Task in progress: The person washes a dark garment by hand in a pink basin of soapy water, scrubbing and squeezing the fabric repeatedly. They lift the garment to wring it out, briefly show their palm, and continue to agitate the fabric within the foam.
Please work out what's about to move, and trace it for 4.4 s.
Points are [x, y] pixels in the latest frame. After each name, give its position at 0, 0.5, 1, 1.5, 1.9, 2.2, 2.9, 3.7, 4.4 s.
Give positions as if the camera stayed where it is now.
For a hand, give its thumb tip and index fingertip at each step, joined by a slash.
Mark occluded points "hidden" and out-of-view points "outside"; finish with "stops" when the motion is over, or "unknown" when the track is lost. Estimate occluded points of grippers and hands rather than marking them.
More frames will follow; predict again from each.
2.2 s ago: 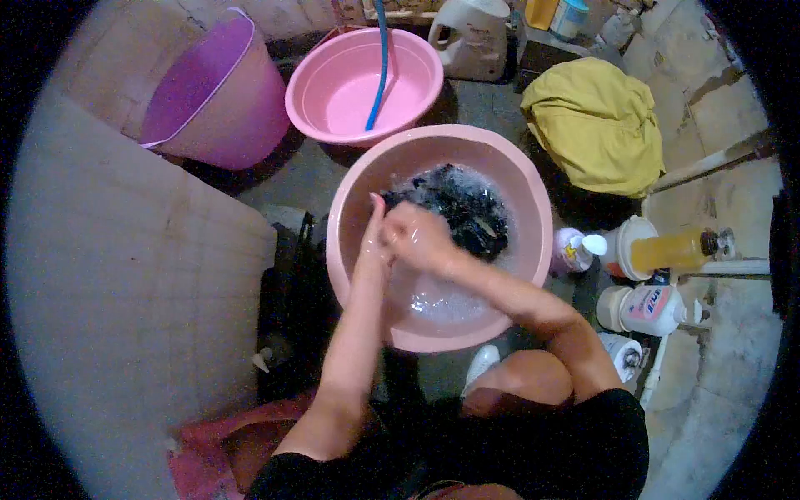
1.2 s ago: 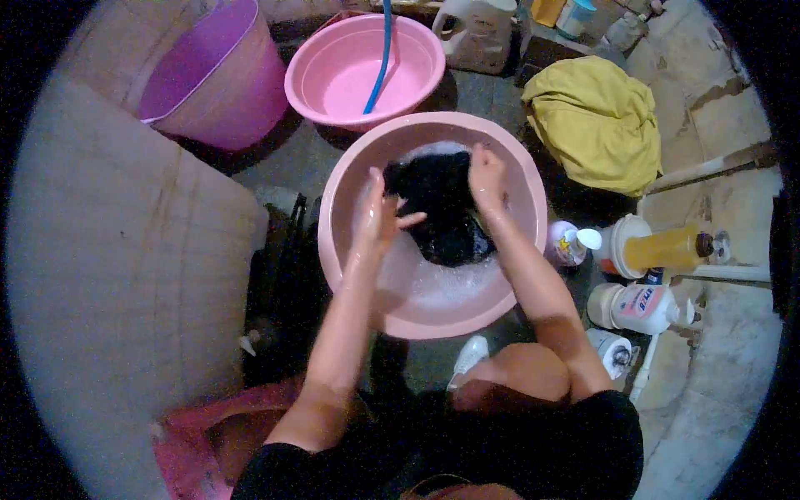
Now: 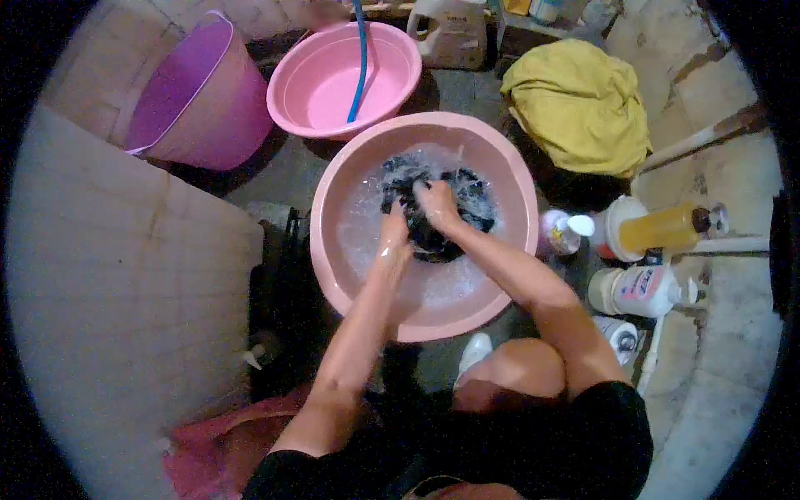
dark wet garment: [428, 215] [407, 211] [394, 198] [382, 198] [403, 212] [385, 214] [402, 219] [379, 221] [411, 206]
left hand: [393, 194]/[405, 194] [366, 208]/[389, 206] [383, 210]/[374, 212] [398, 203]/[417, 194] [404, 206]/[421, 217] [391, 207]/[413, 203] [430, 205]/[421, 210] [404, 205]/[423, 204] [415, 198]/[424, 209]
right hand: [411, 185]/[413, 190] [361, 254]/[365, 248] [457, 207]/[475, 188] [391, 218]/[407, 216] [444, 194]/[467, 183] [390, 224]/[405, 219] [433, 206]/[447, 182] [407, 194]/[413, 187] [428, 183]/[457, 177]

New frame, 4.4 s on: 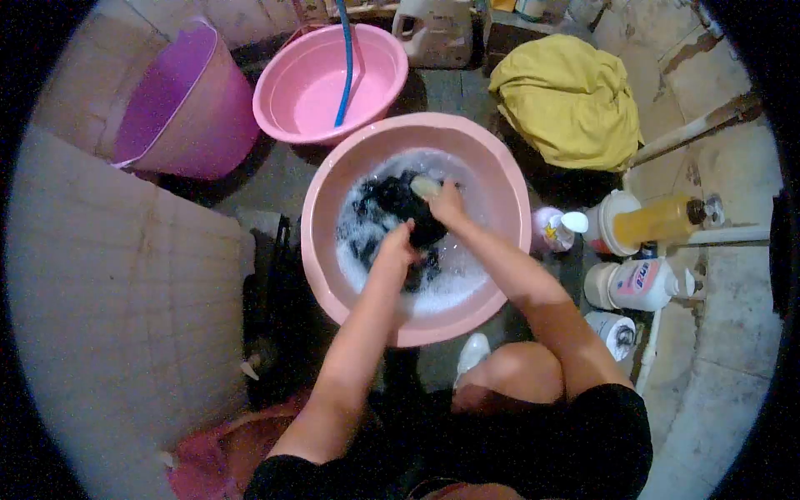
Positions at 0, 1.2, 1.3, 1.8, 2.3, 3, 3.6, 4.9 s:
dark wet garment: [402, 212] [413, 204] [416, 202] [409, 197] [412, 215] [406, 189] [387, 204] [414, 225]
left hand: [406, 204]/[416, 214] [388, 182]/[400, 189] [398, 179]/[396, 189] [375, 174]/[403, 181] [391, 215]/[373, 211] [384, 185]/[353, 181] [358, 192]/[379, 188] [397, 227]/[366, 218]
right hand: [419, 188]/[448, 181] [421, 190]/[431, 176] [427, 182]/[440, 172] [404, 191]/[412, 169] [364, 230]/[371, 225] [430, 148]/[442, 153] [360, 229]/[358, 198] [436, 208]/[440, 189]

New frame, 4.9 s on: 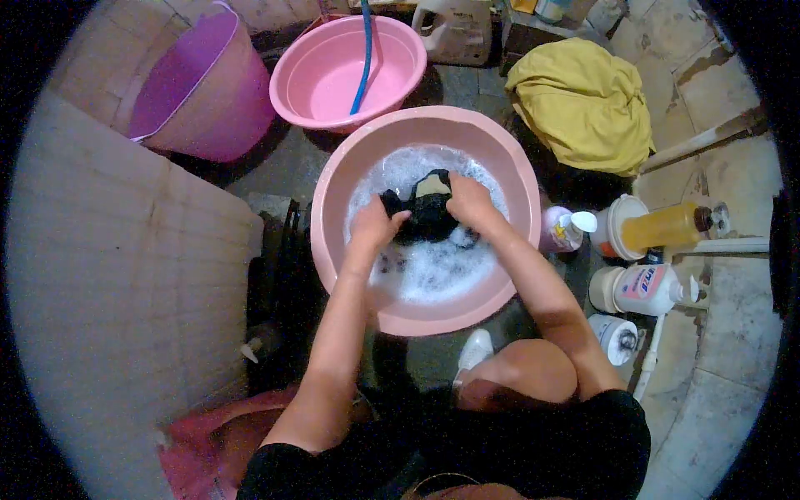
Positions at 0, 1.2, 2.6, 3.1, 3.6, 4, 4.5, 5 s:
dark wet garment: [425, 212] [408, 196] [382, 206] [405, 218] [404, 183] [407, 201] [404, 207] [371, 223]
left hand: [408, 213]/[377, 203] [401, 195]/[396, 163] [375, 178]/[392, 171] [374, 175]/[396, 182] [362, 143]/[387, 150] [399, 206]/[377, 201] [381, 174]/[394, 172] [365, 185]/[383, 182]
right hand: [447, 196]/[452, 179] [423, 195]/[426, 165] [373, 211]/[378, 209] [395, 174]/[401, 184] [397, 171]/[397, 151] [420, 179]/[416, 163] [395, 187]/[401, 175] [369, 240]/[370, 219]

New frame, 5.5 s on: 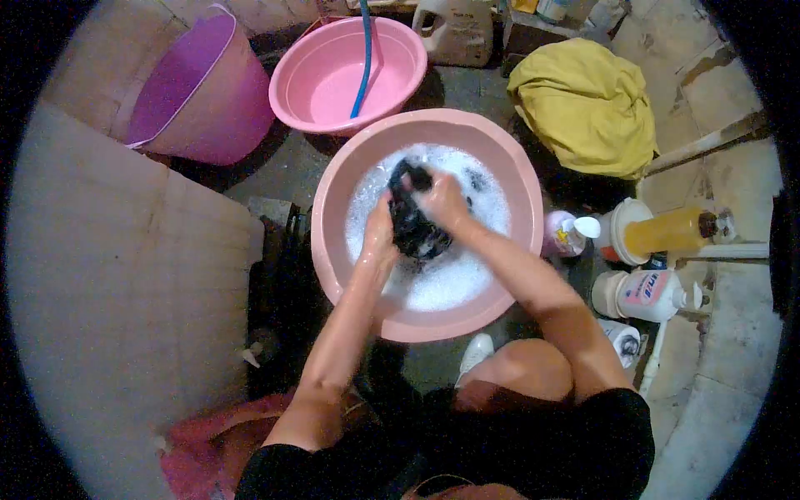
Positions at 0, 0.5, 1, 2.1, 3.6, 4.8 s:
dark wet garment: [412, 215] [404, 210] [398, 214] [393, 198] [410, 229] [388, 219]
left hand: [384, 183]/[404, 189] [398, 197]/[391, 215] [380, 187]/[393, 187] [354, 171]/[369, 171] [386, 199]/[400, 200] [381, 196]/[401, 193]
right hand: [406, 180]/[412, 174] [412, 194]/[414, 178] [394, 196]/[400, 186] [400, 154]/[411, 159] [403, 183]/[409, 190] [386, 218]/[389, 206]

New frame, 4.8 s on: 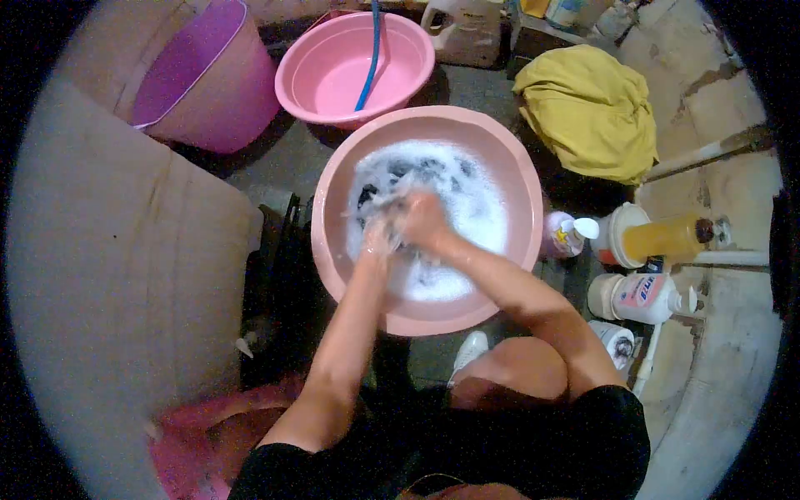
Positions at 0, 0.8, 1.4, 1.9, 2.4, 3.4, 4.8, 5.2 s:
dark wet garment: [390, 212] [424, 210] [409, 228] [394, 203] [414, 236] [427, 242] [419, 242] [426, 213]
left hand: [384, 189]/[404, 187] [402, 183]/[412, 184] [377, 182]/[381, 184] [378, 185]/[395, 190] [384, 198]/[407, 202] [418, 229]/[396, 211] [389, 189]/[400, 192] [403, 193]/[378, 187]
right hand: [388, 211]/[392, 200] [423, 184]/[427, 181] [408, 216]/[407, 216] [381, 250]/[374, 224] [388, 221]/[387, 216] [428, 206]/[437, 194] [378, 228]/[391, 220] [452, 184]/[460, 177]

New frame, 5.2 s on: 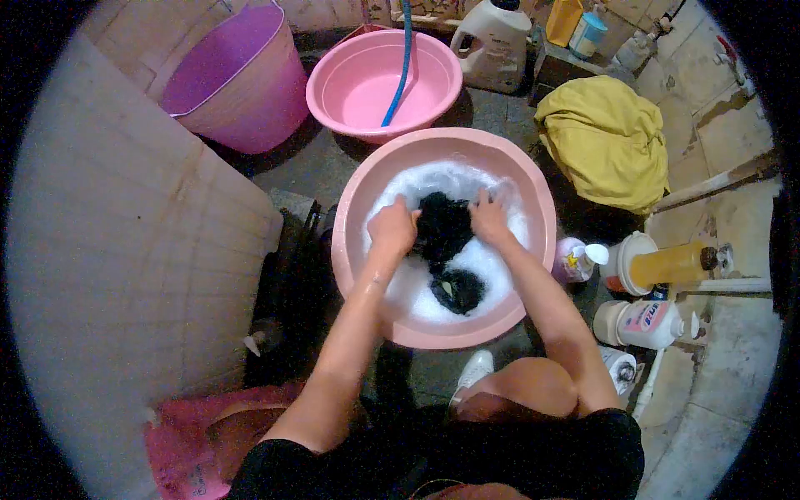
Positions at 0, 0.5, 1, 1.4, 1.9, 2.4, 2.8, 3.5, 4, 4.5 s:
dark wet garment: [444, 231] [429, 236] [436, 222] [427, 224] [442, 209] [449, 206] [421, 217] [456, 239] [439, 226] [448, 247]
left hand: [424, 209]/[401, 202] [422, 216]/[431, 224] [427, 203]/[408, 211] [413, 208]/[427, 210] [430, 245]/[409, 241] [445, 235]/[450, 248] [422, 196]/[442, 192] [450, 201]/[447, 209] [421, 225]/[436, 223] [428, 216]/[439, 213]
right hand: [471, 205]/[479, 198] [403, 246]/[404, 238] [454, 213]/[463, 202] [410, 227]/[413, 224] [453, 294]/[475, 255] [448, 245]/[460, 214] [414, 242]/[442, 217] [459, 216]/[466, 194] [424, 239]/[434, 233] [450, 200]/[447, 208]

